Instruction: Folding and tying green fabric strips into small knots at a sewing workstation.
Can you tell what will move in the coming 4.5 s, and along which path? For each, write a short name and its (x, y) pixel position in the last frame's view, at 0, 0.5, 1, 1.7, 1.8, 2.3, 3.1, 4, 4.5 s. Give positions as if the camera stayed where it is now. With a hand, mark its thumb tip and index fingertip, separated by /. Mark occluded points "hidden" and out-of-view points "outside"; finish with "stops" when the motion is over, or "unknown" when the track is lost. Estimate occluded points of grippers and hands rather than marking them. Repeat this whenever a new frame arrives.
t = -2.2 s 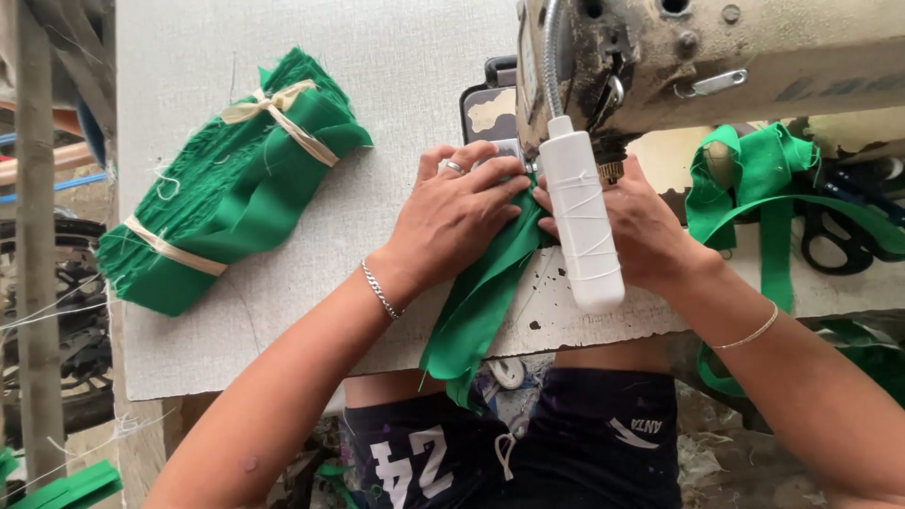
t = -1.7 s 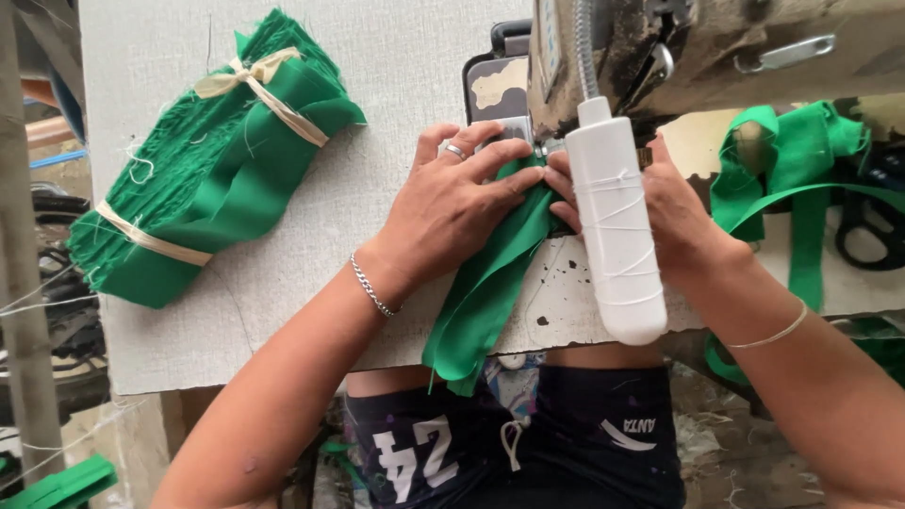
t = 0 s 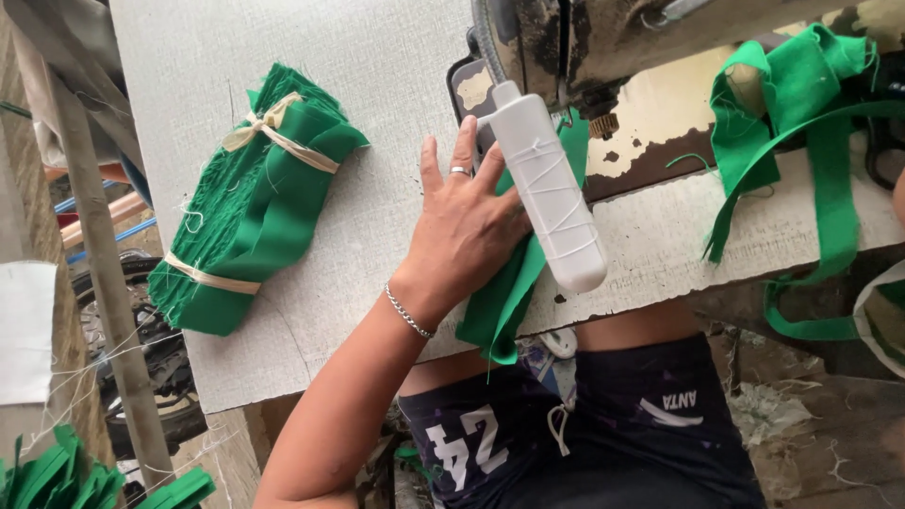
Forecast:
green fabric strip with zipper: (518, 276) (518, 278) (524, 276) (537, 260) (534, 258) (528, 255) (535, 243) (537, 250) (544, 248)
left hand: (539, 210)/(539, 167) (542, 214)/(540, 176) (551, 223)/(542, 180) (534, 228)/(546, 183) (535, 228)/(545, 176) (511, 201)/(536, 173) (497, 214)/(529, 157) (492, 245)/(535, 189) (504, 255)/(539, 191)

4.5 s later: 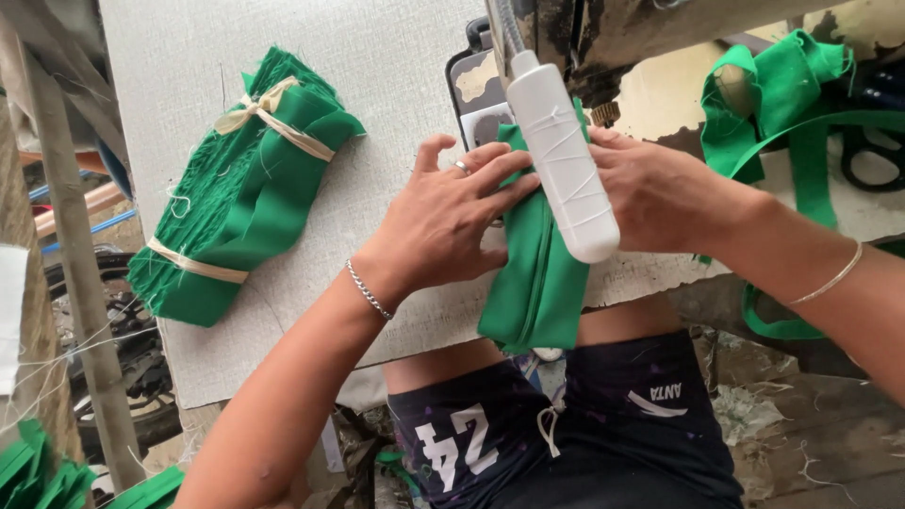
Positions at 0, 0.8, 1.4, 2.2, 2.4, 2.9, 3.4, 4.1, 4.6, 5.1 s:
green fabric strip with zipper: (540, 240) (533, 215) (541, 221) (550, 222) (552, 230) (549, 226) (549, 225) (550, 225) (562, 221) (559, 219)
left hand: (501, 247)/(537, 182) (500, 234)/(532, 197) (514, 307)/(544, 288) (533, 253)/(547, 211) (501, 257)/(555, 217) (536, 258)/(548, 250) (500, 324)/(553, 292) (535, 363)/(557, 304) (567, 291)/(566, 248) (539, 320)/(562, 283)
right hand: (572, 201)/(553, 178) (571, 181)/(559, 167) (577, 287)/(557, 273) (564, 311)/(548, 280) (569, 309)/(551, 266) (562, 313)/(554, 302) (571, 322)/(554, 308) (573, 314)/(560, 307) (583, 321)/(573, 309) (584, 322)/(570, 309)

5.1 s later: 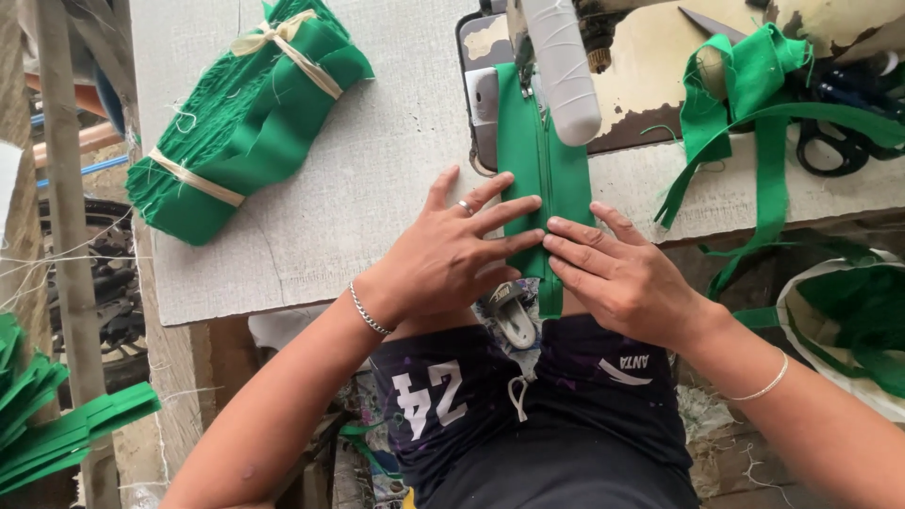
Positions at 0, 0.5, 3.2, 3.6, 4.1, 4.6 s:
green fabric strip with zipper: (546, 178) (542, 179) (478, 241) (420, 311) (421, 292) (434, 291)
left hand: (517, 273)/(542, 239) (518, 266)/(531, 241) (462, 250)/(482, 246) (403, 319)/(423, 299) (408, 278)/(415, 276) (435, 278)/(442, 309)

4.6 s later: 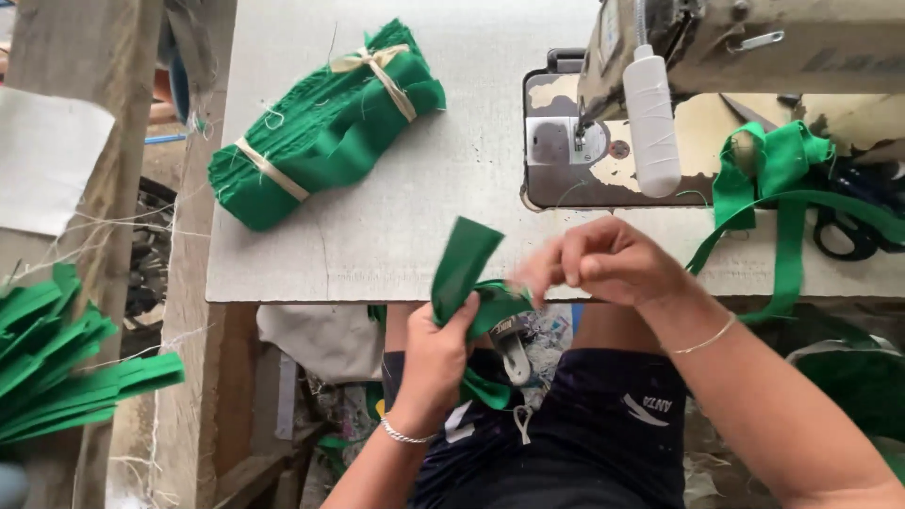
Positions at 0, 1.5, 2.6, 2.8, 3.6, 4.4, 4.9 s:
green fabric strip with zipper: (470, 304) (496, 349) (519, 375) (487, 364) (525, 366) (535, 374) (511, 320)
left hand: (472, 292)/(475, 321) (515, 348)/(502, 339) (503, 381)/(517, 364) (518, 362)/(512, 349) (547, 380)/(535, 370) (532, 359)/(529, 361) (496, 300)/(490, 311)
right hand: (577, 269)/(574, 289) (543, 326)/(529, 301) (592, 454)/(582, 370) (589, 377)/(601, 268) (548, 360)/(548, 393) (561, 351)/(573, 364) (854, 187)/(867, 179)

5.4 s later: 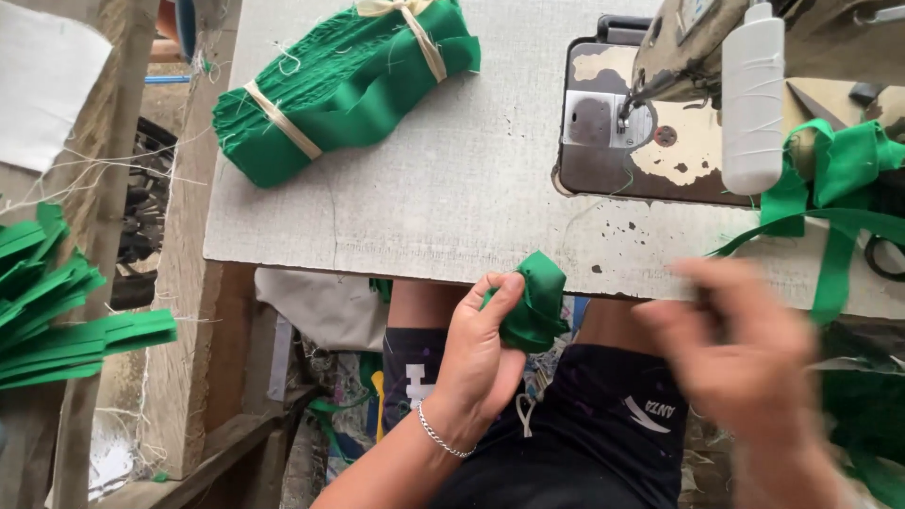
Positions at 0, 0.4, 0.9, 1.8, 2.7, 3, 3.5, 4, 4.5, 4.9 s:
green fabric strip with zipper: (534, 304) (531, 315) (531, 298) (540, 301) (551, 316) (551, 326) (553, 326) (541, 313) (546, 326) (555, 340)
small dark thread snips: (707, 308) (568, 280) (551, 295) (565, 305) (602, 307) (601, 295) (607, 299) (603, 291) (603, 298) (621, 301)
left hand: (518, 278)/(508, 289) (518, 283)/(519, 291) (511, 281)/(511, 285) (521, 287)/(520, 292) (533, 297)/(533, 306) (533, 299)/(531, 307) (539, 298)/(539, 306) (555, 314)/(526, 299) (550, 316)/(547, 274) (542, 305)/(539, 305)
right hand: (683, 290)/(709, 249) (542, 293)/(558, 291) (560, 319)/(561, 283) (565, 320)/(568, 291) (568, 308)/(579, 323) (564, 301)/(553, 310) (571, 302)/(569, 316) (569, 291)/(566, 282) (566, 311)/(562, 311) (592, 317)/(609, 267)

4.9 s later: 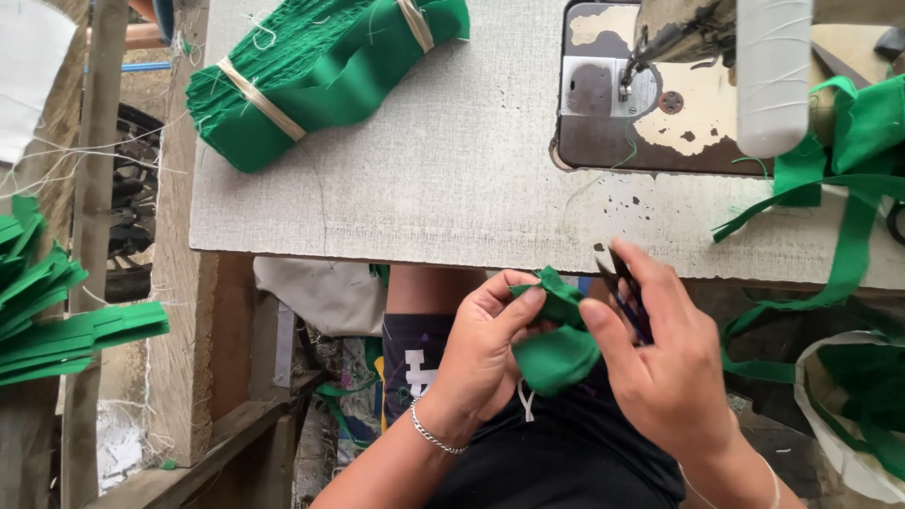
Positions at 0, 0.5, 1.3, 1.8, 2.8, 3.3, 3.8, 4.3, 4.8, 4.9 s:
green fabric strip with zipper: (556, 328) (548, 298) (546, 301) (542, 306) (540, 304) (542, 306) (550, 317) (562, 353) (545, 319) (544, 319)
small dark thread snips: (624, 290) (570, 308) (569, 314) (565, 318) (561, 312) (567, 319) (593, 323) (605, 292) (561, 310) (557, 310)
left hand: (541, 292)/(538, 292) (533, 301)/(538, 293) (533, 306)/(536, 299) (540, 311)/(537, 302) (531, 306)/(531, 301) (541, 314)/(536, 312) (534, 311)/(543, 305) (533, 294)/(536, 309) (523, 293)/(536, 304) (523, 292)/(535, 306)
right hand: (593, 304)/(611, 250) (568, 318)/(573, 289) (567, 327)/(573, 297) (563, 335)/(568, 302) (562, 336)/(559, 294) (556, 320)/(566, 297) (552, 326)/(558, 314) (567, 311)/(570, 280) (566, 318)/(565, 292) (565, 317)/(563, 296)

